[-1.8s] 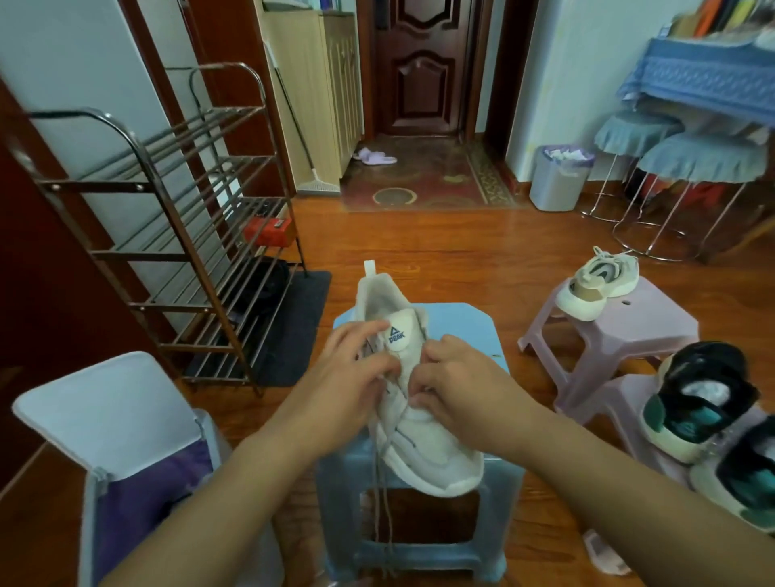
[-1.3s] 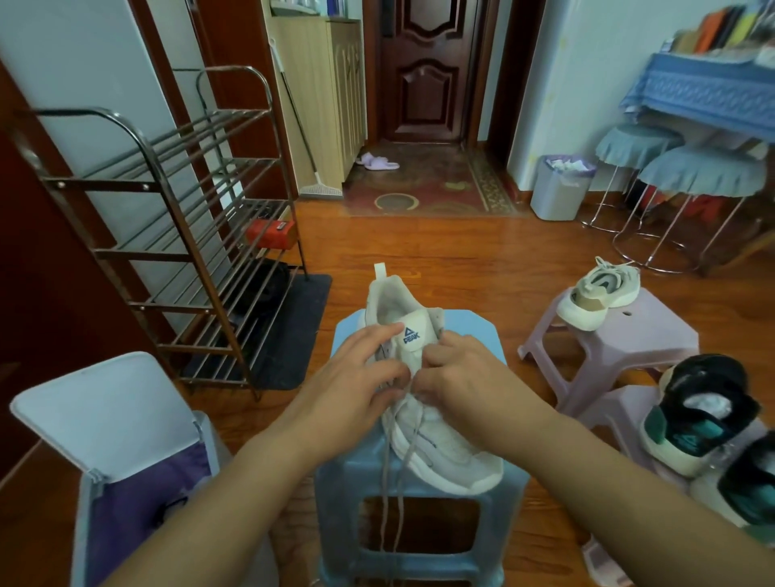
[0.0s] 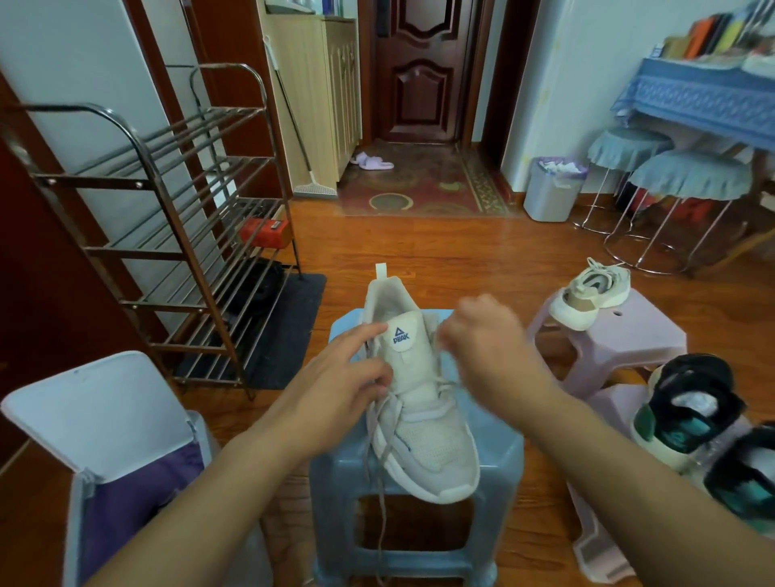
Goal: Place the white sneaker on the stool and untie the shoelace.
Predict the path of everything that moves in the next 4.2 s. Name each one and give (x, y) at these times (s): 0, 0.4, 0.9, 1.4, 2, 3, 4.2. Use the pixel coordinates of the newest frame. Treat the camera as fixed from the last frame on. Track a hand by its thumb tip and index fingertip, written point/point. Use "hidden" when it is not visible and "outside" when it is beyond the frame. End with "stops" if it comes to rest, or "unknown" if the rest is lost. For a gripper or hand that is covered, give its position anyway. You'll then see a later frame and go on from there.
white shoelace: (394, 405) (393, 420) (403, 424) (429, 407) (412, 420) (462, 402) (585, 386)
left hand: (385, 385)/(387, 387) (389, 387)/(391, 386) (387, 388)/(381, 386) (401, 406)/(399, 398) (403, 406)/(404, 401) (408, 406)/(403, 403) (411, 398)/(405, 399)
right hand: (456, 348)/(449, 355) (424, 388)/(419, 394) (424, 418)/(418, 406) (472, 397)/(463, 402) (482, 368)/(479, 336) (513, 339)/(521, 349) (588, 343)/(590, 349)

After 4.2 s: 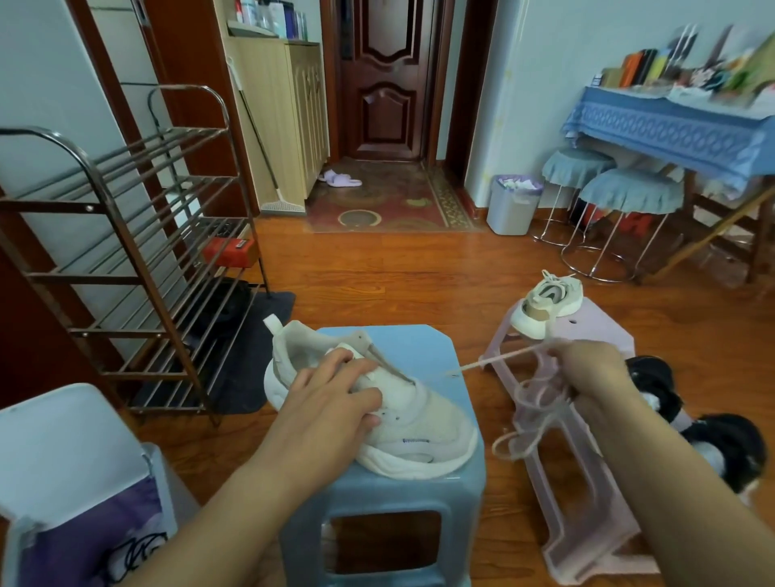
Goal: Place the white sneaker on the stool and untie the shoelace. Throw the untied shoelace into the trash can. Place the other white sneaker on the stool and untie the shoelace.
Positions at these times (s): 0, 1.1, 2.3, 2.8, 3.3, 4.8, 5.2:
white sneaker: (390, 405) (351, 416) (341, 392) (555, 260) (630, 302) (598, 327) (598, 327)
white shoelace: (539, 393) outside hidden hidden hidden hidden hidden
white sneaker: (547, 304) (547, 304) (547, 304) (547, 304) (554, 302) (408, 415) (406, 408)
left hand: (375, 416)/(369, 417) outside (271, 381)/(302, 349) (518, 303)/(499, 288) (550, 301)/(551, 281) (371, 388)/(376, 346) (370, 340)/(371, 315)
right hand: (540, 353)/(542, 359) (106, 357)/(91, 372) (317, 435)/(308, 450) (464, 364)/(512, 274) (599, 331)/(615, 311) (437, 342)/(420, 344) (429, 350)/(407, 350)

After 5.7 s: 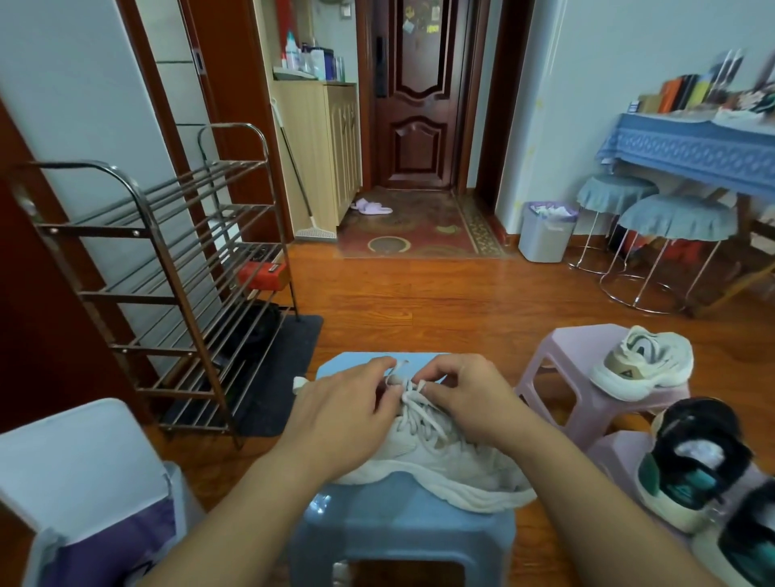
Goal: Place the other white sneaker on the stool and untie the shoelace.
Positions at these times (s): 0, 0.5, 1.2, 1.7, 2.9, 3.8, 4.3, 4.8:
white sneaker: (421, 448) (418, 449) (433, 435) (438, 440) (436, 464) (423, 464) stops
white shoelace: (419, 409) (419, 411) (449, 384) (444, 397) (423, 418) (419, 415) (424, 400) (410, 426)
left hand: (398, 378)/(395, 352) (399, 380)/(393, 363) (421, 396)/(422, 385) (406, 402)/(413, 360) (397, 393)/(402, 381) (397, 392)/(398, 369) (362, 369)/(349, 373) (263, 392)/(250, 411)
right hand: (422, 385)/(414, 388) (419, 404)/(404, 392) (509, 307)/(512, 304) (522, 334)/(529, 323) (419, 388)/(409, 387) (394, 382)/(395, 387) (457, 359)/(459, 349) (436, 363)/(426, 363)

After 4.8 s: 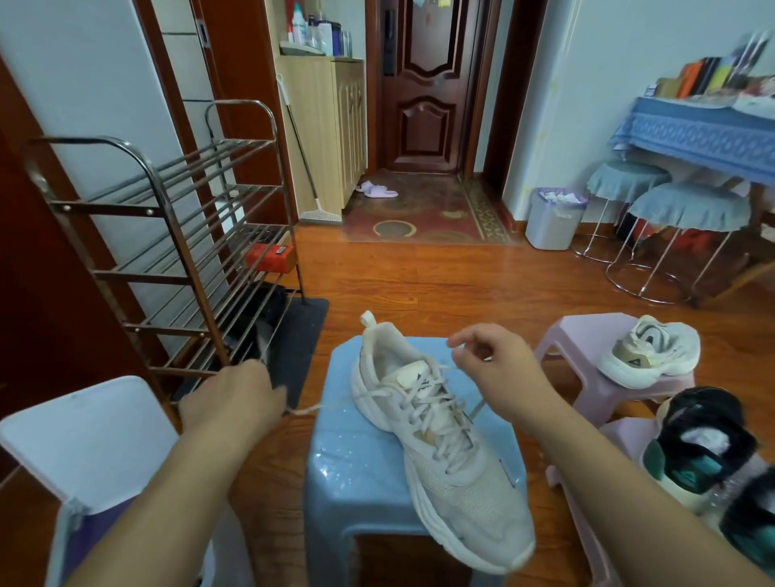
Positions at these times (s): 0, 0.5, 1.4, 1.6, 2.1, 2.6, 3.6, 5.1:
white sneaker: (441, 445) (438, 451) (443, 446) (442, 451) (442, 444) (446, 447) (436, 455) (455, 420)
white shoelace: (418, 409) (436, 414) (440, 403) (428, 420) (434, 415) (435, 418) (421, 424) (451, 430)
left hand: (283, 373)/(271, 391) (383, 413)/(419, 358) (395, 407)/(391, 397) (396, 409)/(391, 398) (394, 408)/(390, 400) (398, 406)/(391, 398) (404, 417)/(408, 401) (423, 422)/(405, 422)
right hand: (455, 348)/(446, 348) (464, 406)/(451, 401) (494, 368)/(497, 379) (424, 383)/(423, 369) (454, 361)/(457, 376) (441, 370)/(446, 390) (402, 387)/(407, 401) (452, 553)/(458, 564)

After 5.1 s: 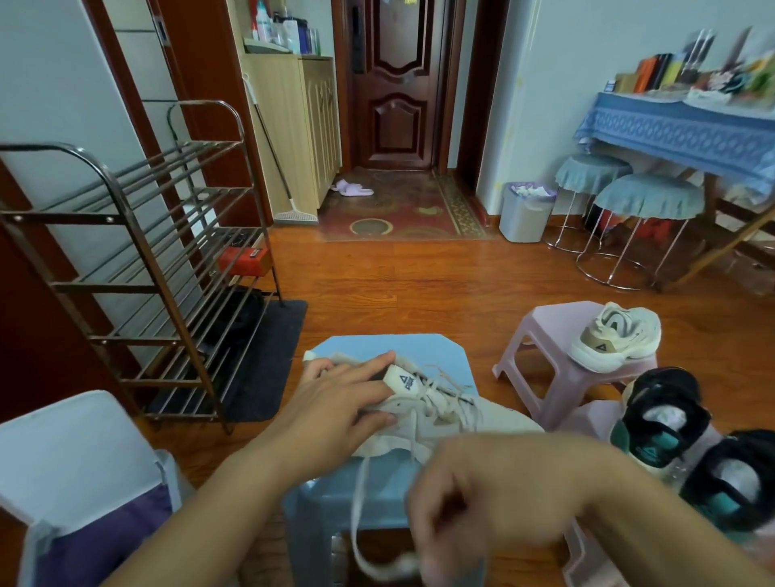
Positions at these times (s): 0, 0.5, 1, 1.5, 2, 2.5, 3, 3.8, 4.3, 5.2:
white sneaker: (424, 414) (417, 447) (415, 447) (408, 452) (398, 454) (399, 454) (404, 460) (416, 445) (415, 439) (429, 455)
white shoelace: (418, 424) (392, 427) (403, 420) (399, 412) (376, 428) (397, 432) (402, 442) (424, 418) (434, 444) (431, 438)
left hand: (395, 417)/(379, 419) (373, 423)/(375, 412) (360, 409)/(372, 411) (350, 408)/(365, 411) (345, 407)/(370, 401) (349, 416)/(360, 406) (359, 413)/(366, 400) (393, 434)/(375, 440) (392, 436)/(378, 440) (385, 457)/(383, 458)
right hand: (419, 542)/(426, 551) (404, 408)/(391, 405) (429, 367)/(418, 357) (455, 377)/(433, 370) (378, 406)/(372, 414) (436, 356)/(422, 344) (420, 429)/(399, 419) (423, 452)/(443, 474) (465, 565)/(487, 578) (433, 410)/(428, 405)

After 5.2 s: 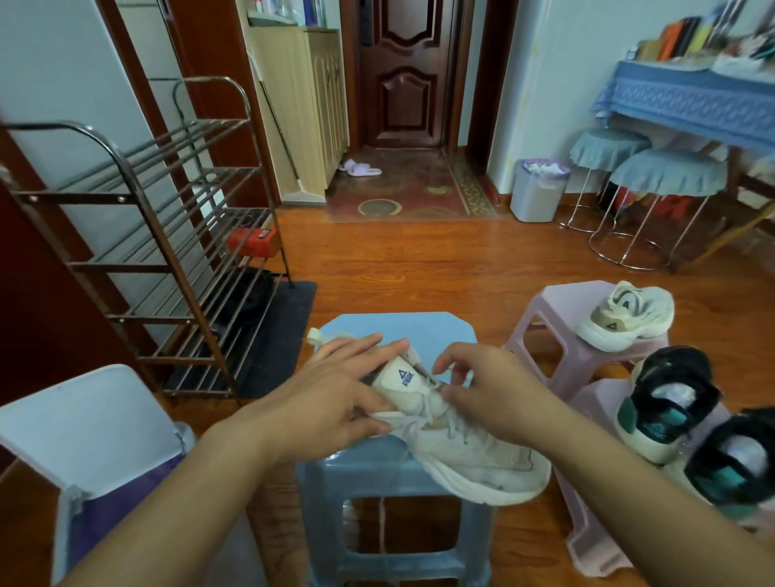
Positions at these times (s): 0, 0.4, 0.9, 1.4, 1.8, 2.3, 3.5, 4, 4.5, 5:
white shoelace: (438, 411) (438, 415) (437, 413) (442, 403) (440, 412) (441, 409) (450, 407) (419, 422) (421, 408) (436, 415)
left hand: (393, 428)/(391, 429) (392, 432)/(398, 436) (409, 416)/(387, 433) (408, 416)/(386, 432) (410, 417)/(381, 432) (409, 416)/(386, 431) (408, 418)/(383, 433) (410, 432)/(397, 431) (414, 421)/(400, 423) (418, 416)/(399, 420)
right hand: (440, 384)/(435, 379) (464, 362)/(458, 368) (441, 386)/(437, 391) (454, 371)/(451, 375) (438, 393)/(435, 387) (530, 342)/(523, 330) (486, 343)/(487, 347) (415, 395)/(436, 412) (414, 392)/(438, 411) (413, 368)/(447, 398)

